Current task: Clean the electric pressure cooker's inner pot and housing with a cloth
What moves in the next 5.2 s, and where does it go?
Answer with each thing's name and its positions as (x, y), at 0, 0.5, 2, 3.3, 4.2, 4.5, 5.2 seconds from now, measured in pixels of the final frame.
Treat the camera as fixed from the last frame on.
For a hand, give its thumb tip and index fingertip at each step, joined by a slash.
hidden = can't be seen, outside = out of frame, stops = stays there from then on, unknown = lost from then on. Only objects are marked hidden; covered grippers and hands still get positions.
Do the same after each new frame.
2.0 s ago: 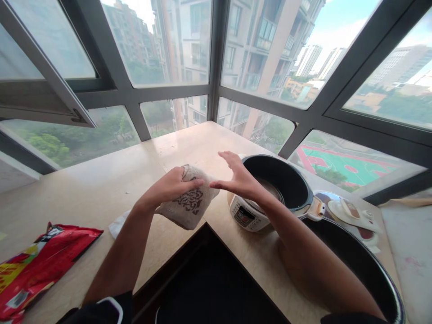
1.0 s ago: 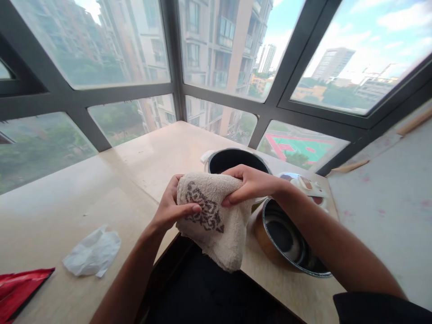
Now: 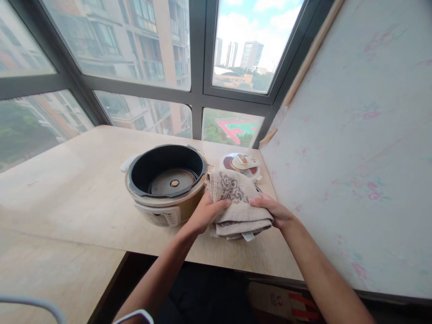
beige patterned cloth: (236, 205) (254, 213) (242, 227) (247, 213) (235, 217) (234, 220) (248, 195)
gold inner pot with black interior: (204, 226) (204, 226) (237, 204) (236, 203) (236, 202) (237, 206) (243, 209)
left hand: (231, 202)/(227, 187) (229, 225)/(244, 219) (232, 223)/(238, 227) (248, 217)/(250, 213) (225, 206)/(228, 210) (222, 208)/(227, 212) (237, 189)/(242, 189)
right hand: (248, 201)/(239, 196) (262, 191)/(262, 193) (259, 208)/(261, 200) (264, 205)/(261, 198) (264, 203)/(259, 205) (263, 202)/(259, 206) (263, 196)/(257, 191)

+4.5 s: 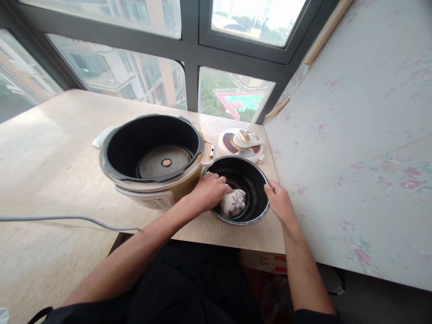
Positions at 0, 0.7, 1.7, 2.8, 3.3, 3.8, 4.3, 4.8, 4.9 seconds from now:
beige patterned cloth: (233, 202) (249, 177) (258, 191) (241, 182) (249, 175) (256, 189) (222, 183) (234, 206) (239, 205)
gold inner pot with black interior: (237, 190) (244, 193) (240, 188) (243, 196) (243, 196) (243, 196) (244, 189) (238, 186) (238, 186)
left hand: (220, 190)/(225, 194) (238, 171)/(242, 170) (254, 193)/(260, 181) (234, 185)/(235, 173) (253, 200)/(246, 181) (219, 201)/(218, 184) (212, 184)/(209, 171) (213, 187)/(204, 172) (212, 188)/(204, 172)
right hand: (265, 184)/(260, 188) (266, 178)/(259, 172) (269, 176)/(262, 175) (273, 173)/(273, 168) (247, 192)/(250, 178) (249, 177)/(252, 176) (221, 177)/(223, 172) (248, 207)/(237, 207) (254, 205)/(239, 206)

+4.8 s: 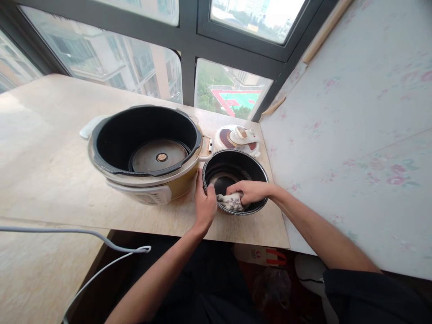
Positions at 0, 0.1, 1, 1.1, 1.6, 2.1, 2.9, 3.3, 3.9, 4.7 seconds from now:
beige patterned cloth: (231, 202) (236, 201) (227, 202) (230, 203) (243, 185) (217, 177) (238, 189) (230, 202) (250, 179) (225, 192)
right hand: (245, 203)/(233, 203) (250, 201)/(236, 202) (218, 198)/(211, 193) (226, 203)/(215, 200) (236, 187)/(233, 191) (222, 171)/(219, 168) (237, 174)/(241, 171) (213, 191)/(211, 187) (250, 177)/(247, 173) (216, 186)/(214, 183)

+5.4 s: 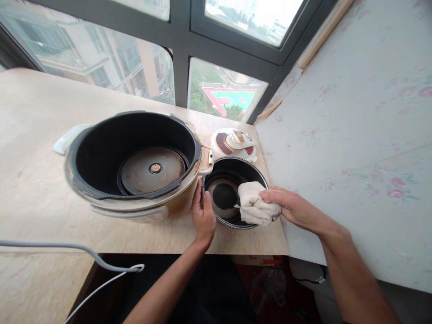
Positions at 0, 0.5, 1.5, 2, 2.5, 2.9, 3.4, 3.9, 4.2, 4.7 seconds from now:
beige patterned cloth: (257, 203) (253, 167) (219, 199) (262, 200) (295, 221) (296, 235) (299, 226) (275, 188) (227, 154) (241, 164)
gold inner pot with black interior: (235, 192) (236, 193) (238, 192) (232, 192) (237, 194) (238, 194) (235, 197) (231, 202) stops
left hand: (206, 192)/(201, 178) (206, 193)/(202, 178) (201, 194)/(204, 183) (207, 193)/(202, 180) (248, 234)/(245, 222) (244, 224)/(238, 224) (240, 228)/(235, 230) (148, 244)/(156, 239) (68, 205)/(63, 184) (231, 241)/(235, 235)
right hand: (280, 207)/(263, 207) (270, 168)/(265, 161) (224, 197)/(224, 195) (268, 199)/(267, 194) (311, 214)/(306, 211) (322, 234)/(300, 223) (318, 218)/(303, 209) (285, 169)/(272, 163) (222, 126)/(225, 125) (240, 137)/(239, 136)

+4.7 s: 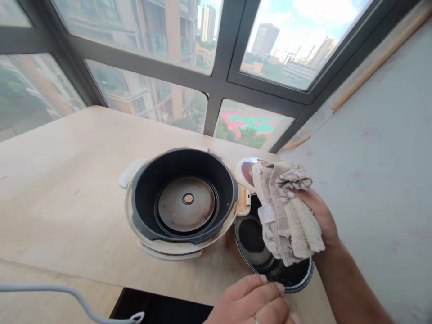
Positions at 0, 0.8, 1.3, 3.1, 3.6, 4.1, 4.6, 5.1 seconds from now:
beige patterned cloth: (287, 212) (359, 275) (333, 247) (309, 232) (316, 259) (319, 272) (332, 300) (341, 294)
gold inner pot with black interior: (267, 248) (273, 231) (279, 232) (275, 239) (275, 250) (275, 253) (276, 251) (283, 264)
left hand: (291, 320)/(291, 309) (280, 269)/(273, 280) (293, 255)/(275, 257) (283, 272)/(267, 273) (273, 295)/(259, 294) (277, 317)/(279, 289) (318, 304)/(299, 300) (310, 284)/(295, 274)
right hand: (288, 186)/(281, 179) (388, 273)/(375, 260) (334, 249)/(358, 239) (311, 223)/(300, 218) (315, 253)/(306, 242) (322, 266)/(314, 254) (335, 300)/(340, 275) (341, 288)/(358, 266)

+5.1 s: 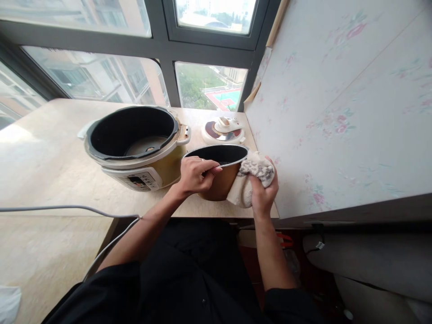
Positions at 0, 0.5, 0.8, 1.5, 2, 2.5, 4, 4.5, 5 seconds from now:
beige patterned cloth: (251, 177) (254, 161) (249, 175) (243, 176) (247, 176) (255, 163) (244, 178) (249, 161) (251, 166)
left hand: (219, 168)/(217, 170) (205, 162)/(203, 167) (200, 159)/(196, 167) (212, 160)/(216, 157) (238, 155)/(219, 165) (218, 151)/(202, 171) (221, 148)/(207, 170) (199, 149)/(183, 170) (193, 151)/(181, 174)
right hand: (250, 173)/(263, 158) (251, 154)/(252, 153) (246, 173)/(261, 154) (240, 176)/(259, 155) (245, 173)/(261, 154) (251, 155)/(251, 155) (241, 178)/(259, 158) (244, 154)/(243, 156) (246, 159)/(245, 159)

